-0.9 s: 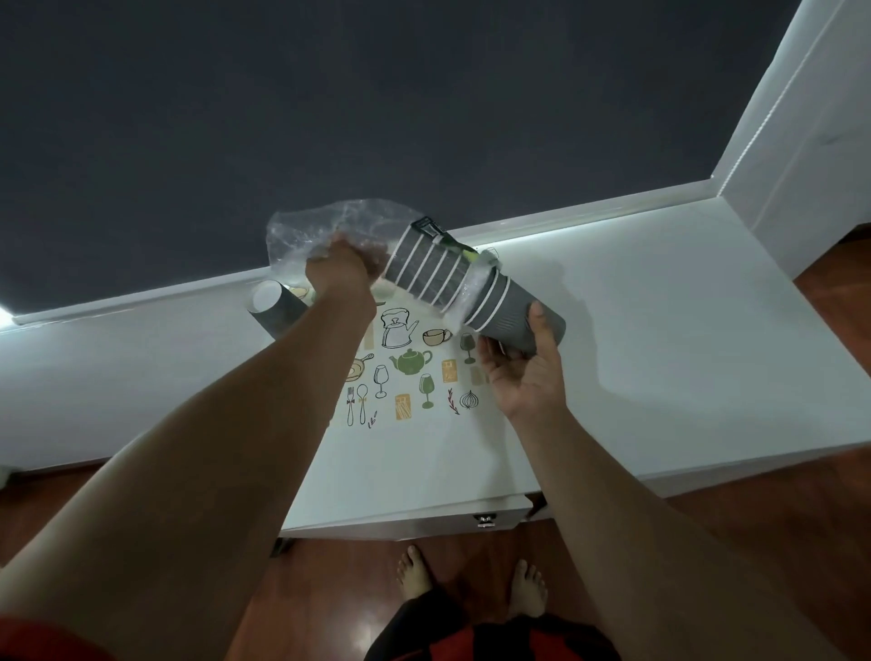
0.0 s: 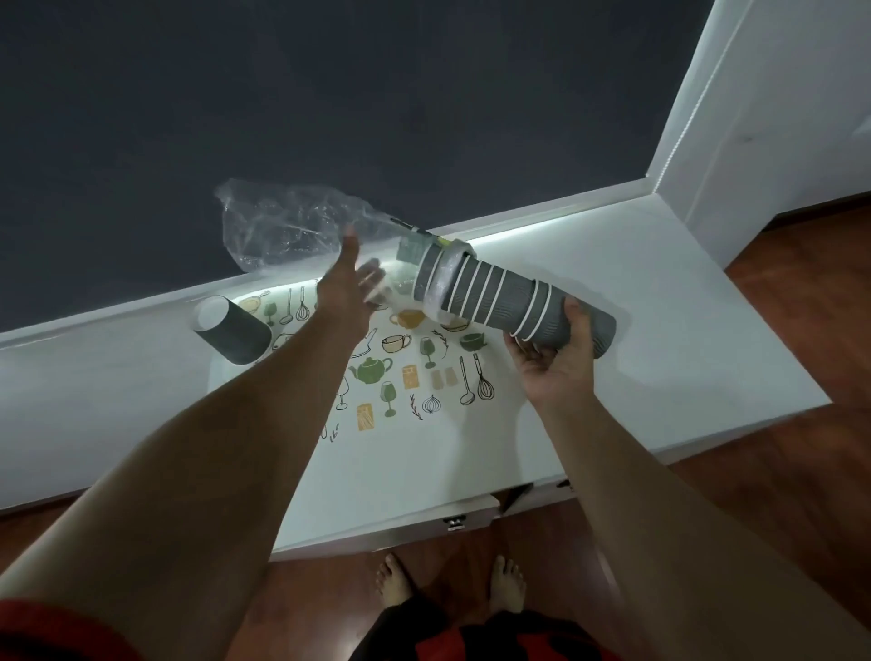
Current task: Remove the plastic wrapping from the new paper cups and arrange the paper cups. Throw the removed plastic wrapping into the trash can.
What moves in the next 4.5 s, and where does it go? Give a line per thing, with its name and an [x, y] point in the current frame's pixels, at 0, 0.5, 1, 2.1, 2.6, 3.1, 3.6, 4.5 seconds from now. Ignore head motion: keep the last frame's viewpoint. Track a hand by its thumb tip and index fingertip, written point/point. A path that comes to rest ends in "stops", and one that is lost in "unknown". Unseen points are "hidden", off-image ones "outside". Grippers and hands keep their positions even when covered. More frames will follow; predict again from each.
stack of gray paper cups: [509, 298] [516, 309] [523, 312] [418, 318] [220, 252] [117, 251] [187, 282] [201, 306]
clear plastic wrapping: [333, 234] [348, 247] [327, 256] [389, 278] stops
left hand: [362, 235]/[371, 258] [415, 278]/[421, 290] [389, 278]/[385, 290] [390, 345]/[382, 340] [219, 334]/[216, 287] [159, 326]/[144, 291] [215, 346]/[208, 316] [210, 379]/[198, 355]
right hand: [554, 297]/[547, 309] [534, 299]/[525, 310] [553, 303]/[537, 305] [435, 281]/[417, 297] [235, 286]/[253, 239] [119, 294]/[143, 226] [195, 315]/[207, 257] [291, 320]/[291, 278]

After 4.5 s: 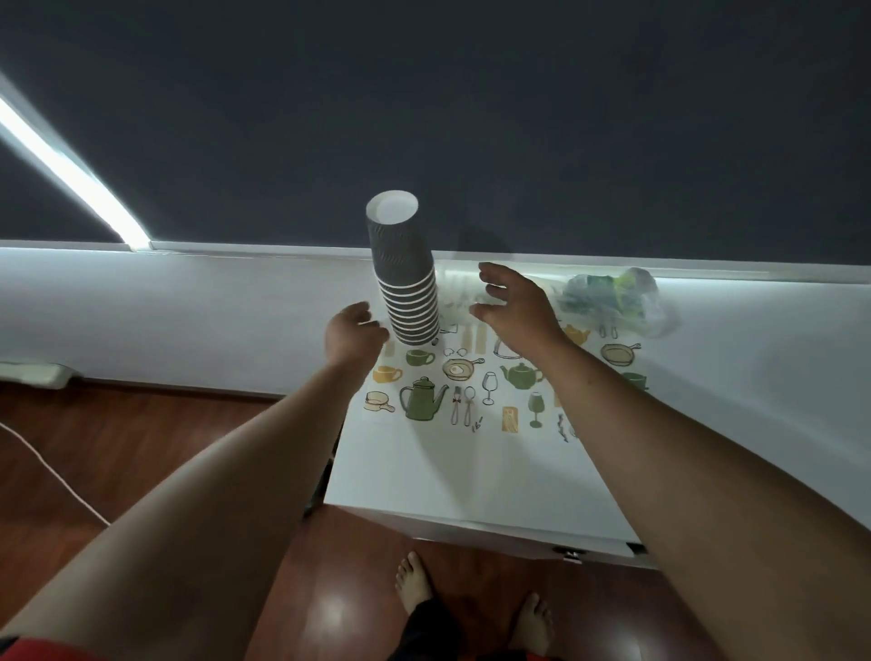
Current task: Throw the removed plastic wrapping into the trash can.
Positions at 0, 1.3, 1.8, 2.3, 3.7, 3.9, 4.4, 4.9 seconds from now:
clear plastic wrapping: [599, 297] [588, 411] [581, 391] [584, 375] [369, 424] [274, 426] [250, 371] [299, 400]
left hand: [382, 338]/[372, 312] [554, 371]/[556, 362] [529, 312]/[555, 336] [557, 355]/[552, 361] [336, 423]/[347, 421] [245, 412]/[255, 420] [226, 380]/[231, 380] [287, 400]/[274, 405]
right hand: [480, 308]/[487, 268] [608, 370]/[603, 357] [637, 353]/[619, 343] [609, 365]/[600, 359] [393, 405]/[403, 404] [307, 423]/[304, 417] [301, 362]/[291, 367] [336, 404]/[331, 400]

